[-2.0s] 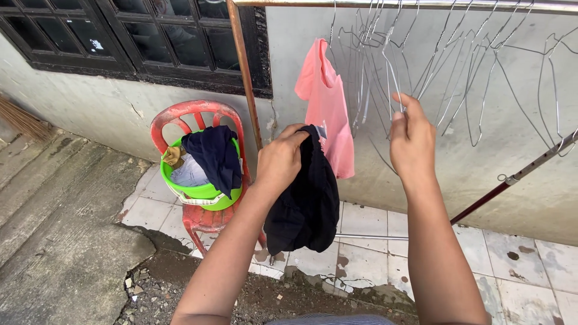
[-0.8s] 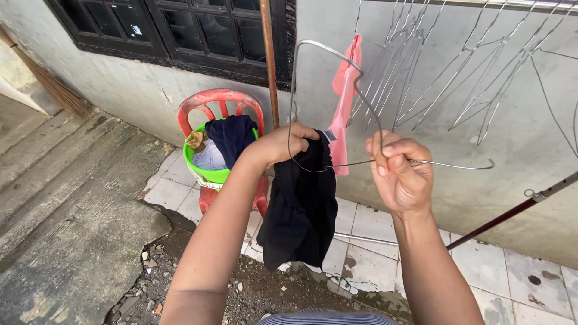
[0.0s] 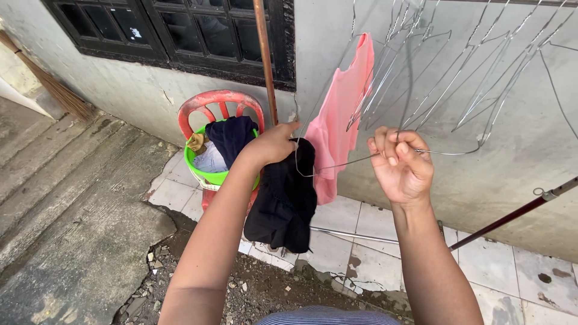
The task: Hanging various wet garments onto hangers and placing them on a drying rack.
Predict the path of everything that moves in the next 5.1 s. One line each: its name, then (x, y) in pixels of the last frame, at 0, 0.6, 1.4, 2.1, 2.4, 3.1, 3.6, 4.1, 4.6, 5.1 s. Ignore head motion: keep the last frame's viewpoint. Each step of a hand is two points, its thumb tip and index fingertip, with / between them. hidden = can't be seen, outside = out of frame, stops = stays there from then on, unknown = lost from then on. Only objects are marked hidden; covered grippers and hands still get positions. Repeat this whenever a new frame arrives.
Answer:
black shorts: (284, 200) (303, 191) (342, 191) (314, 192) (306, 226) (272, 139) (278, 134) (287, 104) (285, 114) (285, 114)
wire hanger: (357, 117) (332, 150) (334, 136) (304, 145) (280, 136) (276, 41) (275, 46) (277, 44) (281, 49) (281, 49)
left hand: (295, 143)/(298, 121) (268, 139)/(298, 102) (286, 142)/(294, 126) (260, 119)/(265, 115) (270, 113)/(275, 105) (251, 85)/(263, 77) (267, 87)/(271, 73) (284, 96)/(276, 71) (287, 111)/(272, 80) (218, 118)/(215, 99)
right hand: (401, 146)/(396, 133) (355, 154)/(347, 153) (334, 126)/(324, 114) (357, 189)/(335, 163) (304, 209)/(297, 178) (266, 72)/(269, 50) (279, 82)/(278, 76) (321, 107)/(325, 101) (289, 112)/(288, 80) (226, 137)/(219, 106)

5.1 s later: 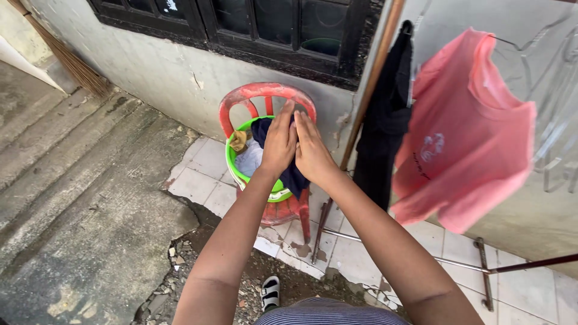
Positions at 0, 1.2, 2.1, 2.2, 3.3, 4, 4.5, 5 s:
navy blue shirt: (280, 158) (273, 108) (276, 105) (269, 100) (264, 118) (279, 113) (270, 103) (247, 86)
left hand: (295, 125)/(295, 102) (277, 137)/(266, 118) (270, 74)/(270, 80) (266, 61)/(272, 69) (276, 73)/(276, 79) (281, 93)/(273, 88) (229, 61)/(238, 47) (207, 23)/outside
right hand: (300, 146)/(297, 111) (292, 71)/(293, 55) (320, 100)/(318, 95) (306, 103)/(309, 98) (286, 80)/(293, 58) (321, 60)/(326, 41) (346, 48)/(354, 48) (386, 14)/outside

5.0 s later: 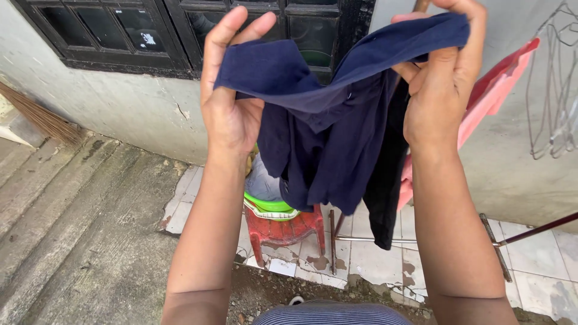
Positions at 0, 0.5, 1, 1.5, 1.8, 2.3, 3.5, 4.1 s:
navy blue shirt: (327, 122) (369, 205) (377, 216) (372, 229) (417, 244) (498, 253) (471, 255) (461, 256)
wire hanger: hidden hidden hidden hidden hidden (544, 65) (547, 84) (519, 179)
left hand: (243, 60)/(238, 14) (319, 130)/(322, 128) (354, 148)/(355, 149) (399, 148)/(407, 156) (434, 155)/(435, 157) (484, 160)/(497, 172) (470, 167)/(482, 176) (461, 163)/(471, 172)
right hand: (450, 25)/(443, 6) (410, 130)/(412, 118) (449, 157)/(437, 150) (500, 131)/(502, 119) (536, 99)/(558, 72) (522, 95)/(533, 83) (554, 96)/(548, 91) (525, 204)/(540, 171)

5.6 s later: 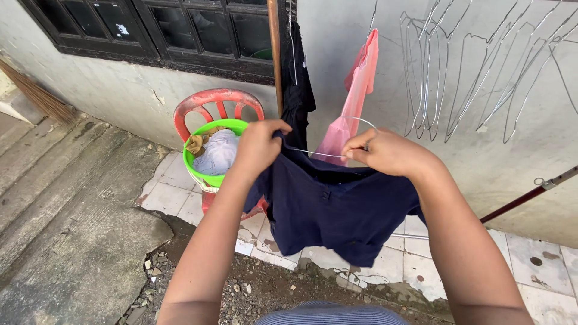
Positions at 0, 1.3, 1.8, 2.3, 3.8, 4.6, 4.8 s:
navy blue shirt: (334, 206) (350, 215) (364, 212) (354, 210) (350, 135) (357, 151) (350, 137)
wire hanger: (334, 153) (369, 160) (352, 163) (344, 159) (364, 56) (369, 54) (363, 63)
pink t-shirt on a hanger: (356, 99) (356, 99) (356, 99) (356, 99) (322, 96) (330, 104) (320, 102)
left hand: (275, 139)/(289, 130) (300, 158)/(304, 161) (310, 148)/(326, 142) (301, 143)/(309, 140) (319, 121)/(315, 94) (336, 129)/(331, 85) (338, 133)/(329, 89)
right hand: (351, 155)/(347, 161) (380, 153)/(372, 160) (379, 145)/(363, 145) (420, 187)/(396, 181) (380, 92)/(377, 86) (361, 113)/(372, 83) (353, 118)/(360, 83)

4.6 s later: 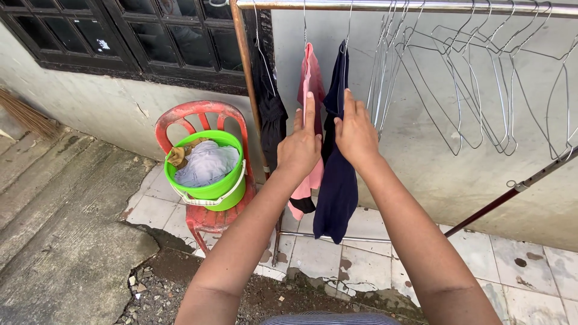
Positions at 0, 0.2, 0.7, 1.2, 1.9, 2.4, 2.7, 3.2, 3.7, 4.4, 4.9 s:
navy blue shirt: (338, 158) (330, 145) stops
pale lilac pants: (207, 163) (207, 163) (207, 163) (207, 163) (207, 163) (207, 163) (207, 163) (207, 163) (200, 164) (200, 118) (175, 99)
left hand: (315, 137)/(308, 94) (317, 141)/(306, 99) (263, 139)/(265, 106) (205, 140)/(200, 116) (206, 164)/(201, 152) (200, 176)/(197, 168) (203, 176)/(203, 172) (206, 190)/(210, 188) (193, 148)/(199, 150) (178, 116)/(189, 108) (166, 84)/(181, 77)
right hand: (340, 121)/(349, 91) (331, 126)/(336, 92) (268, 132)/(270, 98) (205, 140)/(210, 116) (209, 163)/(209, 148) (207, 161)/(213, 149) (205, 157)/(212, 147) (205, 160)/(212, 152) (199, 172)/(215, 152) (217, 109)/(229, 108) (230, 100)/(243, 105)

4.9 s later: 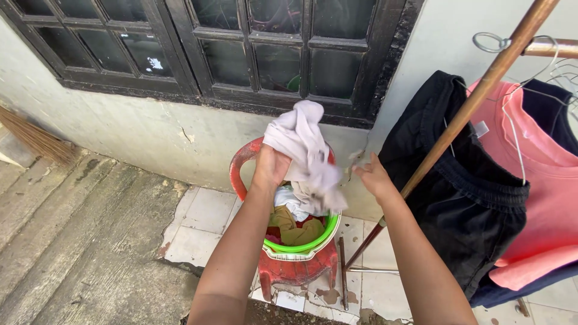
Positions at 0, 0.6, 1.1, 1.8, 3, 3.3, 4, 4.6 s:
pale lilac pants: (305, 155) (327, 170) (336, 153) (413, 159) (379, 282) outside outside outside
left hand: (300, 139)/(311, 126) (303, 162)/(313, 155) (311, 149)/(308, 129) (364, 157)/(357, 143) (314, 218)/(306, 201) (395, 239)/(400, 226) (488, 305)/(480, 304) outside
right hand: (358, 149)/(359, 149) (346, 136)/(342, 122) (368, 109)/(354, 102) (448, 111)/(428, 100) (465, 218)/(461, 208) (474, 262)/(438, 234) (552, 257)/(545, 233) (536, 288)/(526, 263)

